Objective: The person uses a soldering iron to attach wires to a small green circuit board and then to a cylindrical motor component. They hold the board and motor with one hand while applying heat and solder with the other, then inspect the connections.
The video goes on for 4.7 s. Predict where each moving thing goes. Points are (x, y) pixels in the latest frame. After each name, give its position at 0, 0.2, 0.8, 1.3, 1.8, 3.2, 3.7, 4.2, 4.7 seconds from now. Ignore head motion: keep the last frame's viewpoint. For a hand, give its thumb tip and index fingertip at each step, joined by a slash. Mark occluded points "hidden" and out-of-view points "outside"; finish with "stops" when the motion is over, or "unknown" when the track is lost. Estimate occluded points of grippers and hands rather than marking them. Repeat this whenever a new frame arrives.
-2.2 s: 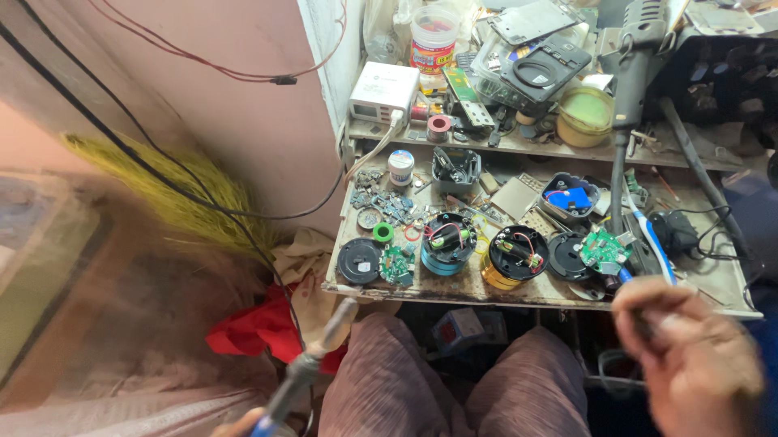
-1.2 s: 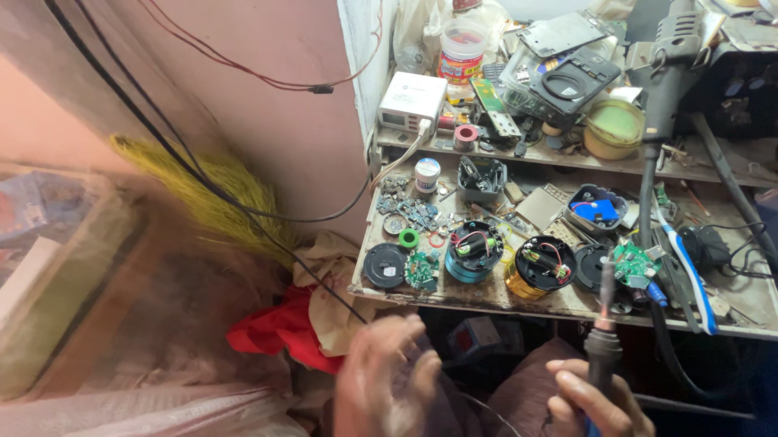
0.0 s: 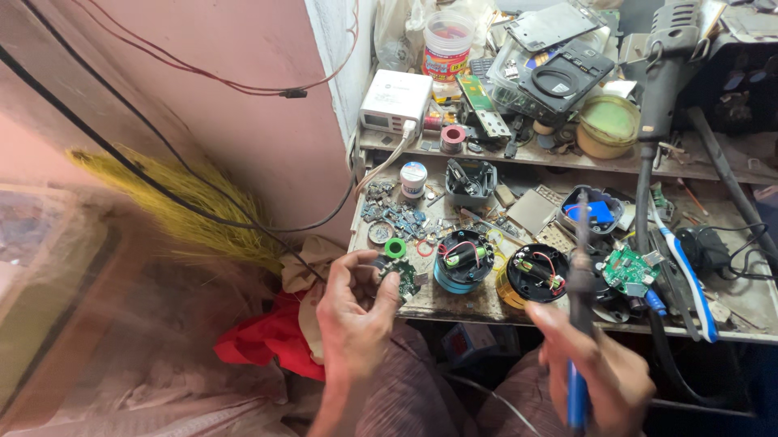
blue-handled soldering iron: (581, 303) (523, 227) (498, 206) (518, 219) (504, 220) (505, 218) (506, 216) (543, 225) (704, 194)
small green circuit board: (399, 278) (401, 277) (404, 274) (434, 251) (420, 250) (425, 250) (422, 255) (413, 252) (399, 255)
left hand: (394, 276)/(375, 256) (390, 273)/(375, 252) (395, 276)/(378, 251) (430, 251)/(425, 228) (417, 252)/(413, 225) (432, 255)/(426, 224) (448, 264)/(427, 223) (434, 262)/(414, 223) (415, 270)/(393, 224)
right hand: (541, 339)/(542, 309) (500, 272)/(498, 250) (480, 258)/(478, 236) (491, 268)/(496, 242) (479, 268)/(481, 241) (476, 266)/(481, 241) (474, 264)/(481, 239) (494, 268)/(514, 243) (628, 228)/(664, 222)

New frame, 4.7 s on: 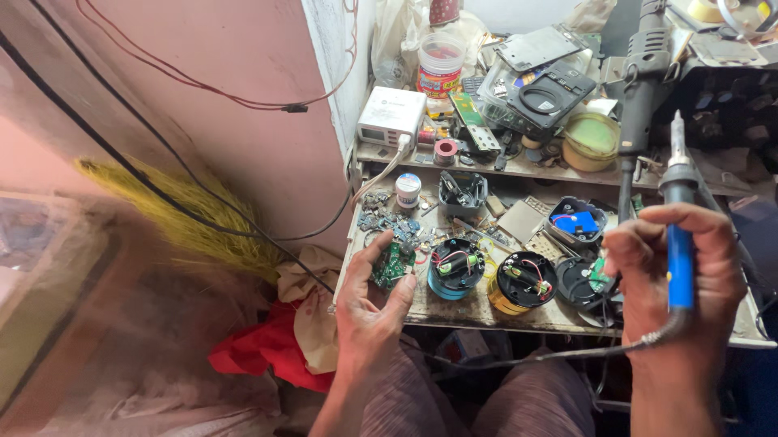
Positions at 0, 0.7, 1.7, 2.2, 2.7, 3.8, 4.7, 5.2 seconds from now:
blue-handled soldering iron: (680, 204) (733, 284) (719, 303) (594, 374) (527, 360) (534, 312) (521, 308) (519, 316)
small green circuit board: (394, 263) (431, 313) (454, 337) (425, 337) (424, 339) (416, 313) (422, 305) (422, 305)
left hand: (410, 277)/(388, 233) (472, 357)/(419, 289) (479, 362)/(473, 345) (439, 362)/(440, 351) (445, 363)/(440, 349) (437, 333)/(391, 288) (430, 332)/(402, 290) (432, 342)/(410, 318)
right hand: (611, 236)/(644, 231) (595, 275)/(665, 290) (581, 274)/(650, 295) (493, 402)/(542, 391) (455, 387)/(491, 389) (464, 346)/(497, 332) (463, 336)/(488, 325) (457, 336)/(484, 332)

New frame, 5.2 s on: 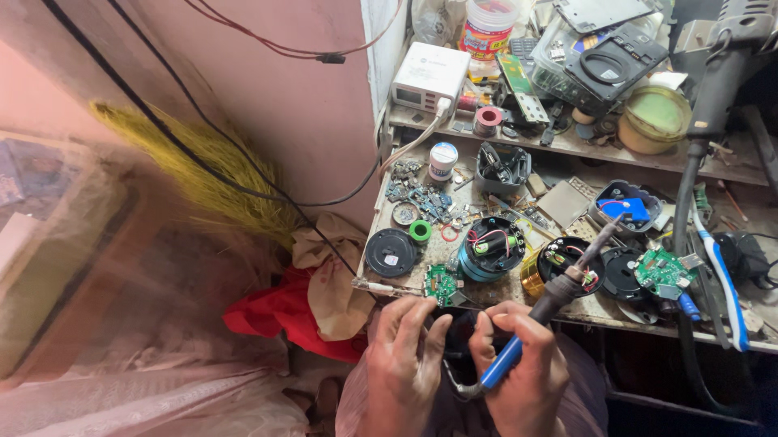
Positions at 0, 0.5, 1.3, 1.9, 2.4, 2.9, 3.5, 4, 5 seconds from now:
blue-handled soldering iron: (548, 305) (514, 339) (545, 311) (520, 358) (505, 335) (502, 332) (498, 330) stops
thin black wire: (468, 308) (453, 327) (412, 344) (347, 342) stops
left hand: (451, 323)/(431, 297) (447, 324)/(451, 326) (437, 316)/(430, 300) (438, 292)/(435, 295) (442, 291)/(435, 291) (443, 292)/(437, 289) (445, 295)/(438, 288) stops
right hand: (479, 319)/(509, 318) (446, 348)/(478, 353) (475, 339)/(508, 340) (528, 401)/(531, 363) (506, 348)/(514, 328) (502, 344)/(510, 321) (496, 345)/(502, 320) stops

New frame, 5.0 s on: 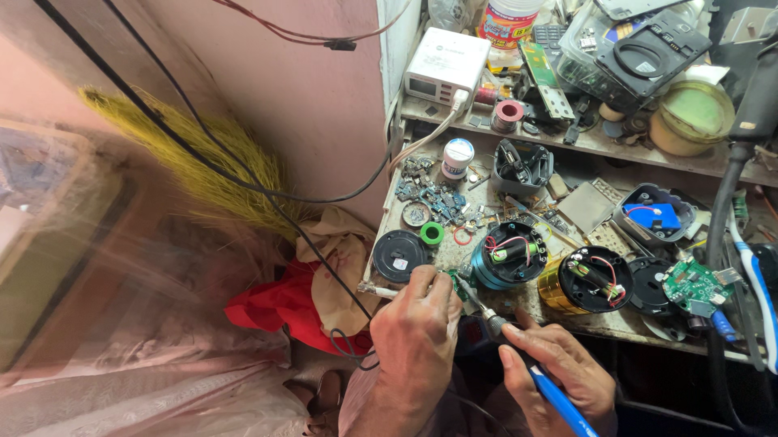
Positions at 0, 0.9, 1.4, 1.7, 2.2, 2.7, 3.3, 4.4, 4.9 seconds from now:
blue-handled soldering iron: (508, 334) (511, 337) (530, 352) (542, 359) (538, 361) (527, 350) (509, 334) stops
right hand: (504, 354)/(510, 327) (508, 354)/(510, 330) (532, 365)/(538, 345) (544, 372)/(550, 352) (541, 373)/(547, 351) (526, 362)/(532, 345) (505, 351)/(513, 325) (508, 349)/(516, 322) (503, 344)/(509, 319)

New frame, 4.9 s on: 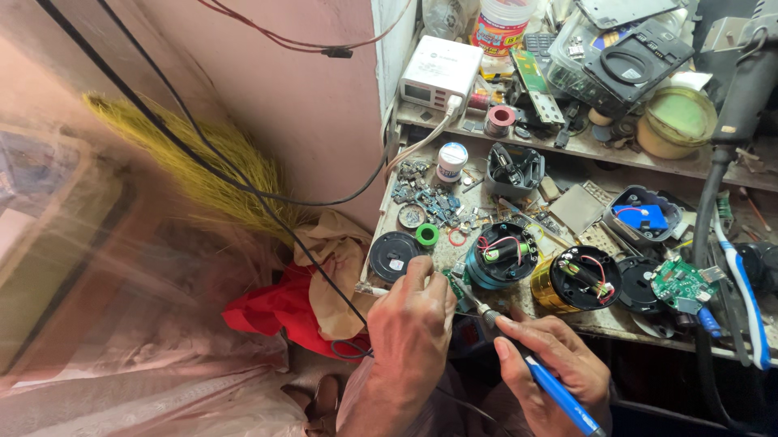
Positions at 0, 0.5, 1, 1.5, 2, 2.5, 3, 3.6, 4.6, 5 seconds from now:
blue-handled soldering iron: (504, 330) (499, 335) (507, 331) (504, 330) (521, 343) (579, 355) (594, 349) (529, 221) (532, 246) (535, 222)
thin black wire: (349, 347) (348, 348) (348, 349) (348, 350) (345, 351) (346, 352) hidden hidden (371, 336) (384, 336)
left hand: (450, 295)/(441, 290) (448, 292)/(440, 289) (450, 291)/(441, 288) (452, 292)/(440, 288) (449, 292)/(438, 287) (456, 288)/(438, 264) (461, 323)/(445, 252) (453, 316)/(441, 243) (490, 296)/(485, 277) (463, 285)/(461, 271)
right hand: (499, 344)/(505, 319) (494, 347)/(497, 320) (501, 346)/(505, 321) (501, 345)/(504, 320) (524, 357)/(527, 333) (576, 395)/(584, 356) (586, 394)/(599, 351) (513, 253)/(509, 234) (506, 281)/(512, 259) (482, 285)/(518, 228)

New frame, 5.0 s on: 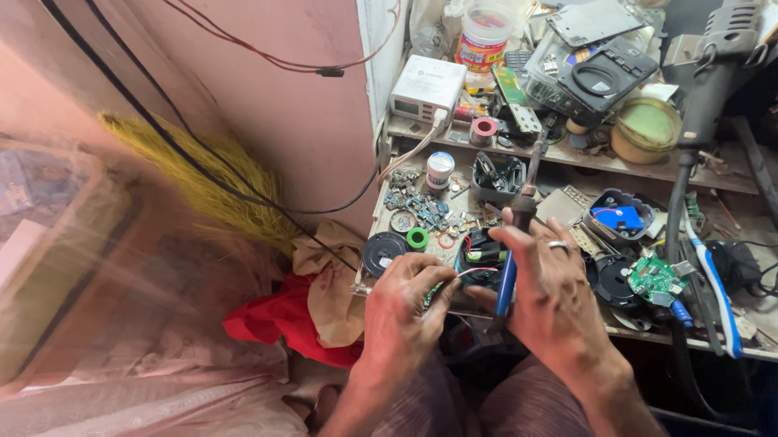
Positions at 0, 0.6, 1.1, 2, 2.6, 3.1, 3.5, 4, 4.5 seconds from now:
blue-handled soldering iron: (519, 225) (460, 214) (452, 224) (480, 235) (487, 261) (482, 263) (478, 263) (467, 263) (472, 260)
teal metal cylinder with battery and wires: (481, 259) (449, 245) (439, 234) (447, 231) stops
thin black wire: (378, 337) (396, 337) (410, 338) (408, 330) stops
left hand: (453, 286)/(452, 273) (443, 279)/(441, 266) (430, 272)/(429, 275) (427, 268)/(428, 272) (422, 262)/(423, 265) (426, 263)/(427, 265) (427, 270)/(431, 274) (435, 267)/(429, 275) (435, 271)/(429, 251)
right hand: (472, 287)/(503, 231) (470, 262)/(446, 227) (463, 263)/(437, 234) (464, 273)/(463, 247) (481, 297)/(474, 270) (484, 299)/(472, 274) (441, 294)/(468, 277) (444, 294)/(457, 276) (447, 292)/(461, 272)

